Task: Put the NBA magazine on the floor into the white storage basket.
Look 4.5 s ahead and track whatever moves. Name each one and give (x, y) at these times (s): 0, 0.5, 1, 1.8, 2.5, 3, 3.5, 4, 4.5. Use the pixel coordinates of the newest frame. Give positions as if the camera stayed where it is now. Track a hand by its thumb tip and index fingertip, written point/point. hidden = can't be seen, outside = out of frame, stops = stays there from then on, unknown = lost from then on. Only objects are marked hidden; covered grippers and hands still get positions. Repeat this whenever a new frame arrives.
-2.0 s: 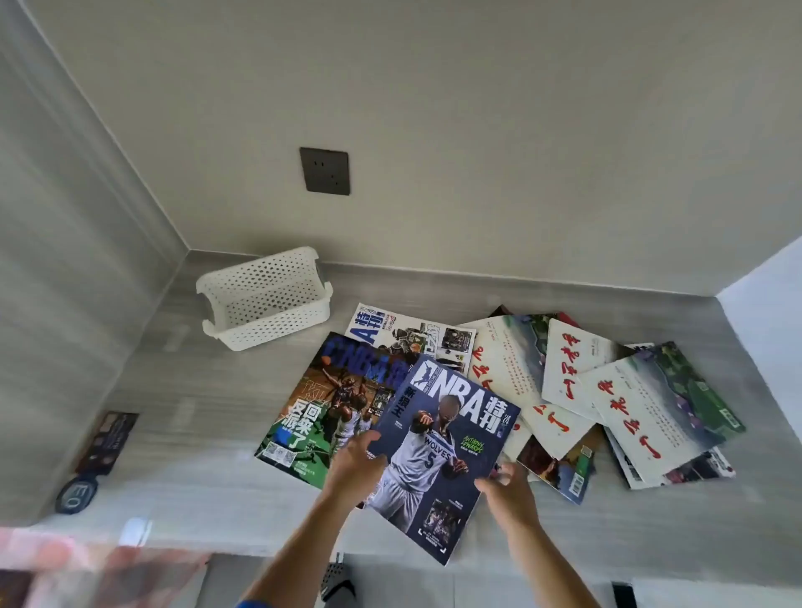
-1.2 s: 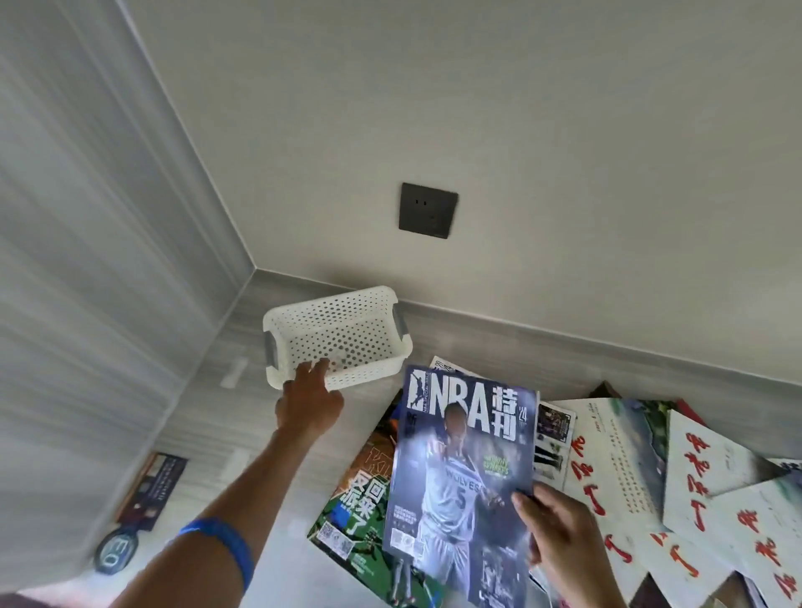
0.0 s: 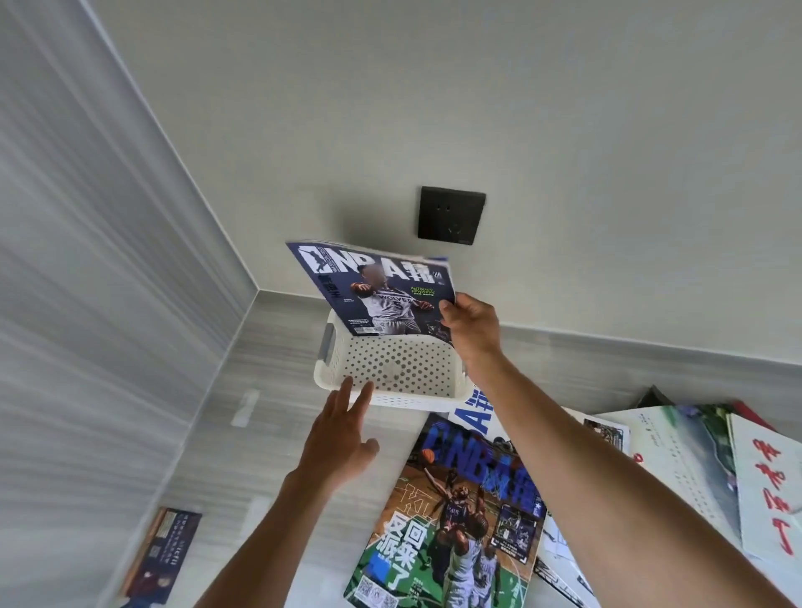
white storage basket: (392, 366) (399, 384) stops
navy NBA magazine: (382, 295) (418, 287) (418, 287) (418, 287) (418, 287) (418, 287) (418, 287) (418, 287) hidden
green and brown NBA magazine: (454, 520) (454, 520) (463, 557) (472, 583) (536, 533) (528, 515) (576, 502) (485, 384) (417, 298)
left hand: (375, 435)/(371, 375) (378, 431)/(370, 374) (412, 534)/(396, 500) (421, 571)/(404, 513) (417, 535)/(414, 523) (443, 548)/(433, 504) (476, 450)/(497, 445) (401, 358)/(406, 353) (335, 284)/(335, 262)
right hand: (441, 305)/(434, 302) (475, 329)/(485, 316) (499, 521)/(502, 498) (527, 577)/(534, 563) (586, 568)/(583, 577) (576, 553)/(594, 525) (601, 554)/(599, 536) (548, 393)/(550, 402) (486, 282)/(484, 282)

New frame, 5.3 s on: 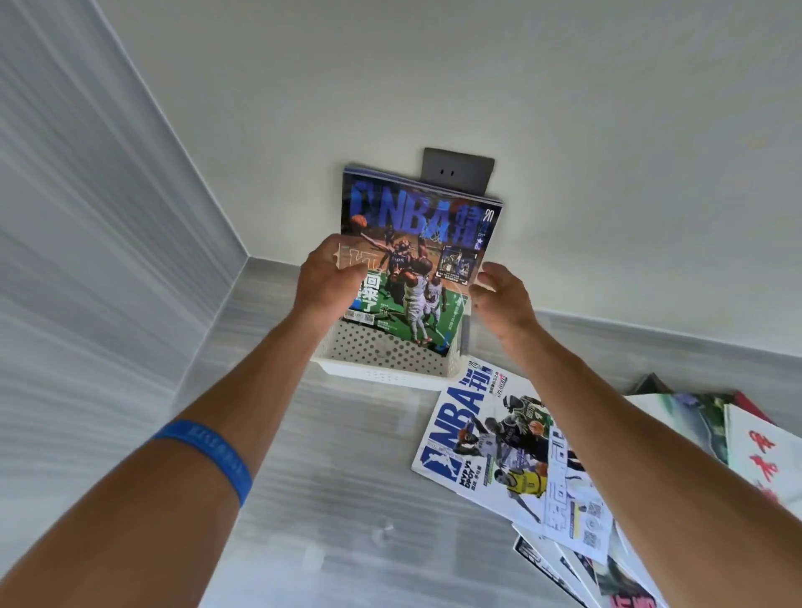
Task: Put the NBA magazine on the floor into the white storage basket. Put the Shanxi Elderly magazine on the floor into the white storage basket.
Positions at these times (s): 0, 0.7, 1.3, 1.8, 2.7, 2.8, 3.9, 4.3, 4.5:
white NBA magazine: (514, 454) (536, 477) (536, 482) (438, 263) (411, 265) stops
Shanxi Elderly magazine with green landscape: (683, 426) (683, 426) (683, 426) (683, 426) (683, 426) (683, 426) (765, 513) (658, 422) (560, 417)
left hand: (365, 270)/(362, 249) (501, 530)/(498, 531) (462, 516)/(456, 521) (333, 277)/(347, 260) (352, 293)/(341, 273) (359, 306)/(350, 284) outside/(637, 520) (559, 504)/(540, 444) (460, 433)/(464, 417)
right hand: (471, 297)/(473, 276) (561, 534)/(576, 504) (568, 450)/(564, 421) (507, 286)/(504, 272) (458, 299)/(473, 276) (461, 312)/(477, 285) (659, 505)/(662, 509) (641, 418)/(665, 421) (585, 385)/(580, 376)

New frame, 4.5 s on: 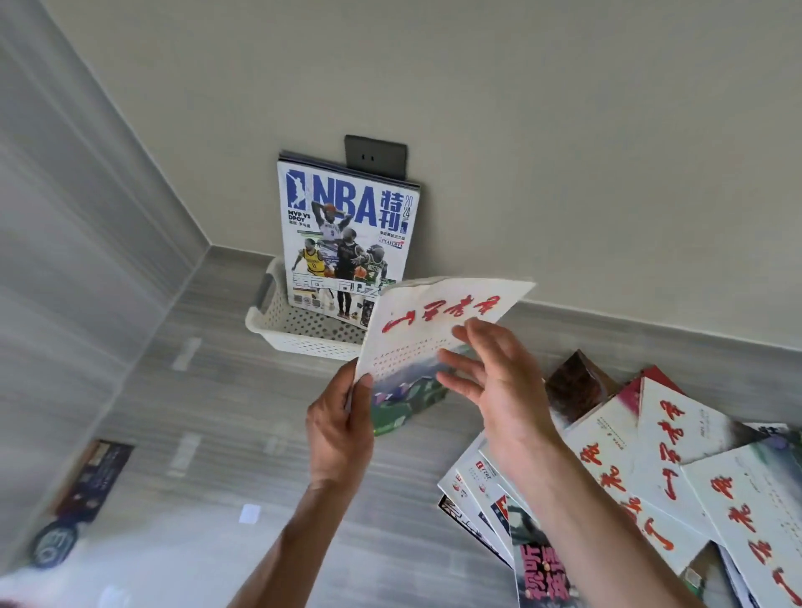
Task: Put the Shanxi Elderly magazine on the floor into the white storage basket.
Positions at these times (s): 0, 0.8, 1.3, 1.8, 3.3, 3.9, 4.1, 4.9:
Shanxi Elderly magazine with green landscape: (426, 351) (321, 239) (335, 251) (344, 236) (344, 236) (344, 236) hidden hidden
Shanxi Elderly magazine with pink landscape: (620, 470) (620, 470) (620, 470) (620, 470) (512, 391) (355, 322) (330, 236) (344, 250)
left hand: (363, 379)/(371, 368) (262, 238)/(271, 236) (312, 276)/(303, 258) (354, 322)/(353, 293) (481, 433)/(488, 390) (322, 280)/(319, 269) (269, 190)/(261, 182) (320, 296)/(321, 275)
right hand: (461, 331)/(463, 326) (381, 277)/(374, 264) (386, 298)/(388, 271) (436, 339)/(439, 307) (547, 328)/(540, 326) (426, 300)/(427, 288) (411, 235)/(411, 234) (399, 308)/(413, 281)

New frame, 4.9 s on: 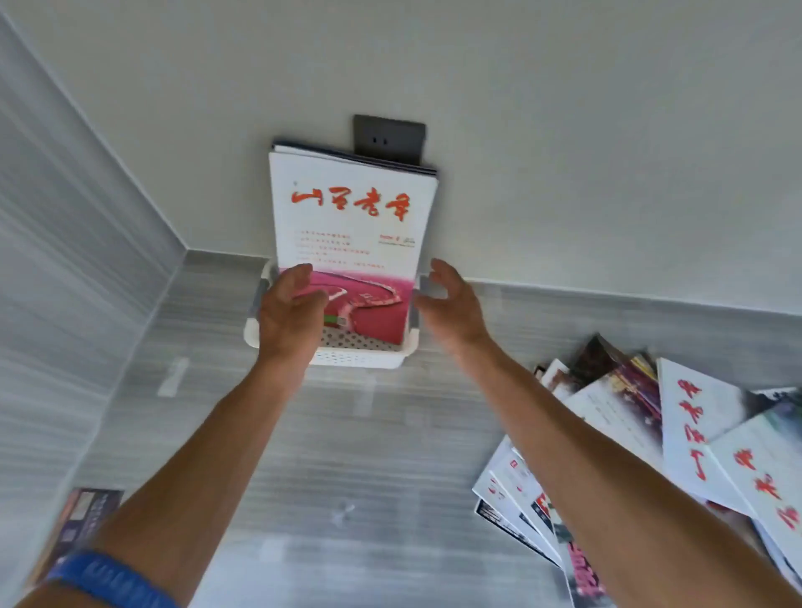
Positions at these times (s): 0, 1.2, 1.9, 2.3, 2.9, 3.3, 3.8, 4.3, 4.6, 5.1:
Shanxi Elderly magazine with autumn forest: (702, 420) (593, 444) (524, 491) (487, 433) (349, 223) (351, 247) stops
Shanxi Elderly magazine with purple night scene: (627, 407) (627, 407) (627, 407) (627, 407) (628, 421) (629, 430) (630, 441) (625, 457) (536, 399) (444, 369)
left hand: (334, 301)/(332, 278) (479, 453)/(483, 428) (452, 480)/(453, 453) (418, 439)/(425, 420) (274, 232)/(282, 217) (282, 259)/(271, 240) (458, 445)/(459, 427) (515, 490)/(533, 473) (507, 465)/(510, 436) (419, 470)/(416, 391)
right hand: (422, 308)/(431, 276) (543, 510)/(529, 456) (555, 448)/(575, 432) (531, 388)/(540, 388) (419, 220)/(417, 210) (416, 247)/(413, 232) (555, 476)/(582, 439) (584, 480)/(578, 462) (559, 376)/(582, 348) (478, 332)/(492, 307)

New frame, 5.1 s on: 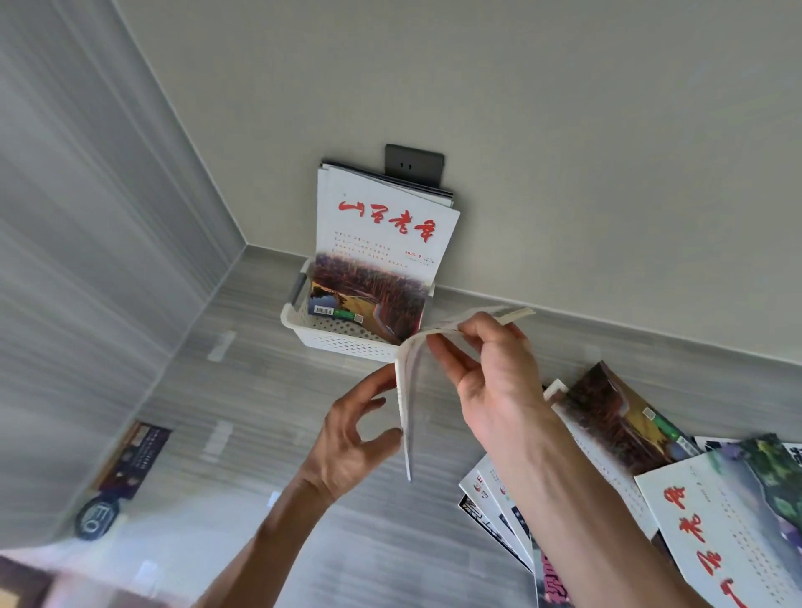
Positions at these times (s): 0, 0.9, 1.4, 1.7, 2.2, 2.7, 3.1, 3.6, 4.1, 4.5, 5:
Shanxi Elderly magazine with purple night scene: (432, 357) (363, 238) (367, 254) (377, 262) (372, 262) (372, 262) (372, 262) (372, 262) hidden hidden hidden
Shanxi Elderly magazine with green landscape: (733, 527) (733, 527) (733, 527) (733, 527) (733, 527) (746, 525) (678, 501) (501, 397) (397, 279) (365, 251) (375, 263)
left hand: (397, 433)/(406, 371) (299, 226)/(304, 217) (305, 237)/(309, 234) (334, 268)/(325, 240) (530, 451)/(529, 411) (597, 538)/(602, 506) (634, 607)/(607, 490) (476, 417)/(459, 388) (334, 264)/(344, 238) (308, 232)/(319, 218) (328, 290)/(320, 257)
right hand: (455, 323)/(477, 309) (421, 245)/(418, 239) (424, 264)/(417, 258) (426, 290)/(442, 274) (600, 481)/(612, 447) outside/(738, 563) (649, 488)/(676, 438) (563, 402)/(572, 377) (466, 258)/(466, 252) (420, 257)/(413, 259) (439, 334)/(441, 312)

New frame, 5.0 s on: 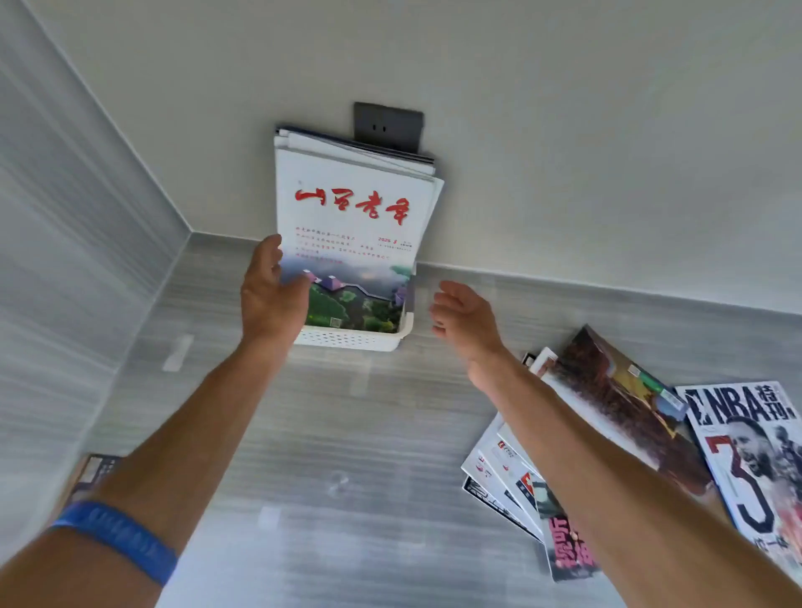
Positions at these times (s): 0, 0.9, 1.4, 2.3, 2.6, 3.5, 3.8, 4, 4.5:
Shanxi Elderly magazine with autumn forest: (595, 401) (603, 437) (489, 366) (334, 217) (346, 245) (362, 251) stops
Shanxi Elderly magazine with autumn forest: (677, 470) (677, 470) (677, 470) hidden hidden (632, 486) (644, 486) (665, 463) (509, 420)
left hand: (301, 279)/(287, 241) (523, 454)/(543, 444) (434, 425)/(441, 398) (258, 224)/(262, 211) (268, 247)/(258, 237) (522, 465)/(542, 463) (528, 469)/(551, 470) (583, 537)/(589, 483) (471, 442)/(488, 415)
right hand: (430, 317)/(429, 292) (560, 496)/(566, 492) (513, 338)/(496, 359) (406, 216)/(397, 208) (406, 240)/(404, 242) (579, 526)/(592, 498) (580, 525)/(585, 473) (617, 457)/(617, 428) (517, 396)/(532, 358)

